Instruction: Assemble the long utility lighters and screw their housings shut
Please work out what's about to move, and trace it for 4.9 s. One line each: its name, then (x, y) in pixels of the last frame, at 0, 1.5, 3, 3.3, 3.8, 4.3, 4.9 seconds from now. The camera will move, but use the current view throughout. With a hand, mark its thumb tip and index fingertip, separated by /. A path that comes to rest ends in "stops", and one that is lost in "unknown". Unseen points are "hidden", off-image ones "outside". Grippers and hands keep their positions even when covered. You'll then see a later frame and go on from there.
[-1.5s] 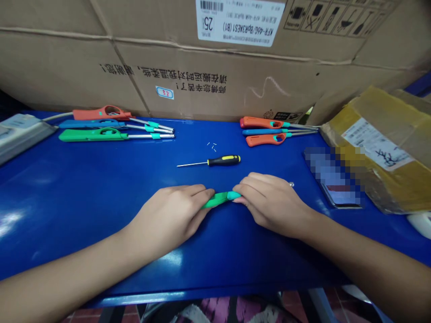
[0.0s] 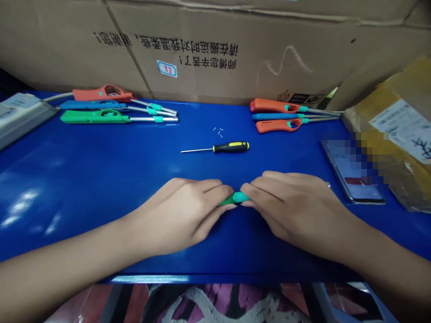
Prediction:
green utility lighter: (232, 198) (232, 204) (238, 171) (235, 174) (239, 176) stops
black and yellow screwdriver: (222, 148) (222, 148) (222, 148) (222, 148) (224, 147) (244, 149) (297, 109)
small silver screw: hidden hidden hidden hidden hidden (215, 128) (225, 154)
left hand: (231, 207)/(234, 201) (224, 209)/(224, 207) (217, 175)/(219, 169) (214, 184)/(219, 166) (211, 161)/(219, 146) (216, 124)/(214, 119) (233, 141)/(221, 143)
right hand: (256, 199)/(245, 194) (249, 204)/(237, 206) (265, 170)/(265, 172) (261, 167)/(262, 168) (235, 150)/(229, 148) (257, 158)/(254, 152) (316, 107)/(296, 114)

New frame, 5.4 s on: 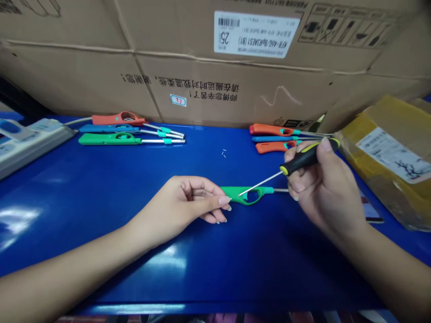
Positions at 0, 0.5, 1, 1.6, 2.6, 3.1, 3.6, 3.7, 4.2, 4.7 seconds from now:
green utility lighter: (246, 194) (246, 194) (246, 194) (246, 194) (247, 198) (249, 206) (246, 210) stops
black and yellow screwdriver: (295, 164) (294, 173) (294, 174) (296, 175) (303, 161) (266, 179) (262, 200) (261, 200) (257, 202) (256, 204)
small silver screw: (230, 200) (231, 206) (233, 208) (234, 209) (230, 181) (218, 222) (217, 232) stops
left hand: (234, 200)/(230, 204) (235, 206)/(233, 209) (238, 207)/(233, 214) (235, 208)/(234, 214) (221, 208)/(226, 194) (232, 228)/(230, 208) (241, 239)/(229, 216) stops
right hand: (317, 138)/(300, 157) (318, 151)/(303, 161) (329, 154)/(305, 162) (325, 156)/(304, 159) (310, 162)/(313, 143) (260, 166)/(266, 153) (251, 199)/(260, 171) (246, 202)/(257, 175) (244, 205)/(254, 172) (249, 207)/(259, 179)

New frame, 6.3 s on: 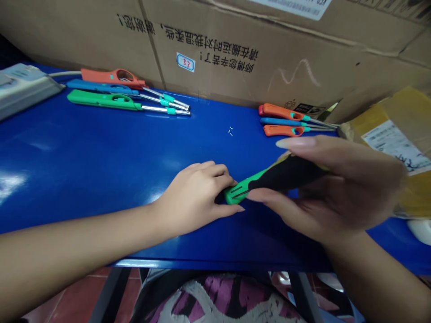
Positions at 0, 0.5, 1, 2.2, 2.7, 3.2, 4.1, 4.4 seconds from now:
black and yellow screwdriver: (277, 177) (278, 181) (285, 174) (283, 177) (286, 178) (291, 181) (291, 172) (286, 169)
right hand: (255, 186)/(277, 144) (283, 192)/(280, 144) (302, 182)/(290, 149) (283, 180)/(279, 158) (283, 186)/(281, 161) (295, 199)/(275, 162) (295, 181)/(296, 138) (299, 171)/(291, 126)

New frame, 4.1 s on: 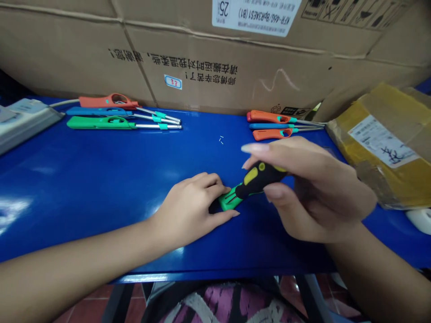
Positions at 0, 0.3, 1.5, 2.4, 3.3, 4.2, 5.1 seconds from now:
black and yellow screwdriver: (255, 179) (254, 176) (251, 190) (246, 198) (251, 195) (249, 192) (243, 185)
left hand: (236, 211)/(228, 193) (236, 210)/(228, 193) (235, 209)/(228, 194) (235, 208)/(225, 197) (235, 208)/(229, 193) (232, 208)/(230, 194) (230, 204)/(226, 199)
right hand: (265, 186)/(248, 152) (270, 176)/(247, 141) (246, 208)/(240, 172) (262, 205)/(235, 182) (252, 205)/(235, 177) (240, 209)/(236, 177) (251, 199)/(240, 159)

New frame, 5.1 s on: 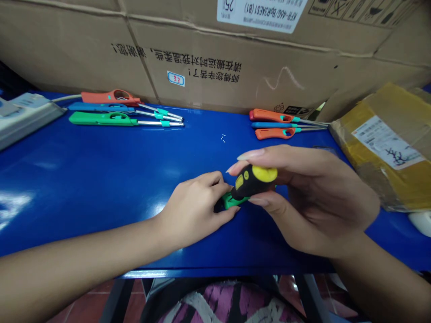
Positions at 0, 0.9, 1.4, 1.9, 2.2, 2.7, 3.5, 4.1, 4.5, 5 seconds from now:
green utility lighter: (234, 200) (236, 201) (255, 191) (251, 193) (250, 193) (253, 168) (286, 121) (289, 126) (286, 127) (286, 127)
black and yellow screwdriver: (248, 183) (251, 185) (278, 145) (227, 142) (225, 152) stops
green utility lighter: (116, 118) (116, 118) (116, 118) (116, 118) (116, 118) (116, 118) (116, 118) (116, 118) (116, 118) (111, 106)
left hand: (232, 203)/(228, 197) (232, 204)/(228, 198) (233, 207)/(231, 195) (228, 208)/(229, 195) (228, 207)/(229, 193) (224, 176)/(232, 163) (269, 125)/(264, 119) (268, 139)/(276, 123) (221, 119)/(226, 114) (148, 134)/(144, 138)
right hand: (255, 198)/(247, 157) (250, 201)/(259, 169) (314, 113)/(300, 88) (237, 134)/(243, 133) (238, 153)/(233, 149) (252, 187)/(245, 186) (248, 180)/(243, 186) (247, 182)/(241, 188) (256, 164)/(248, 166) (254, 165)/(246, 166)

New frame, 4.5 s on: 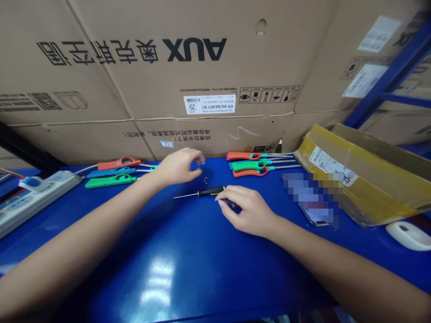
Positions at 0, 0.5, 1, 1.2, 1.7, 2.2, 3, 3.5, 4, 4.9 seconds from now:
green utility lighter: (119, 180) (126, 188) (184, 233) (209, 229) (220, 213) (219, 216) (216, 215) (216, 218) (215, 218) (216, 224)
left hand: (199, 169)/(203, 164) (142, 191)/(141, 192) (199, 242)/(206, 241) (221, 238)/(229, 225) (199, 222)/(203, 211) (199, 227)/(202, 215) (200, 227)/(201, 195) (199, 231)/(199, 221) (201, 220)/(198, 218) (202, 230)/(206, 221)
right hand: (224, 203)/(218, 205) (222, 204)/(217, 205) (214, 250)/(222, 237) (237, 235)/(241, 234) (237, 221)/(243, 216) (237, 221)/(243, 217) (235, 190)/(236, 195) (225, 202)/(227, 201) (224, 214)/(229, 216) (229, 210)/(236, 214)

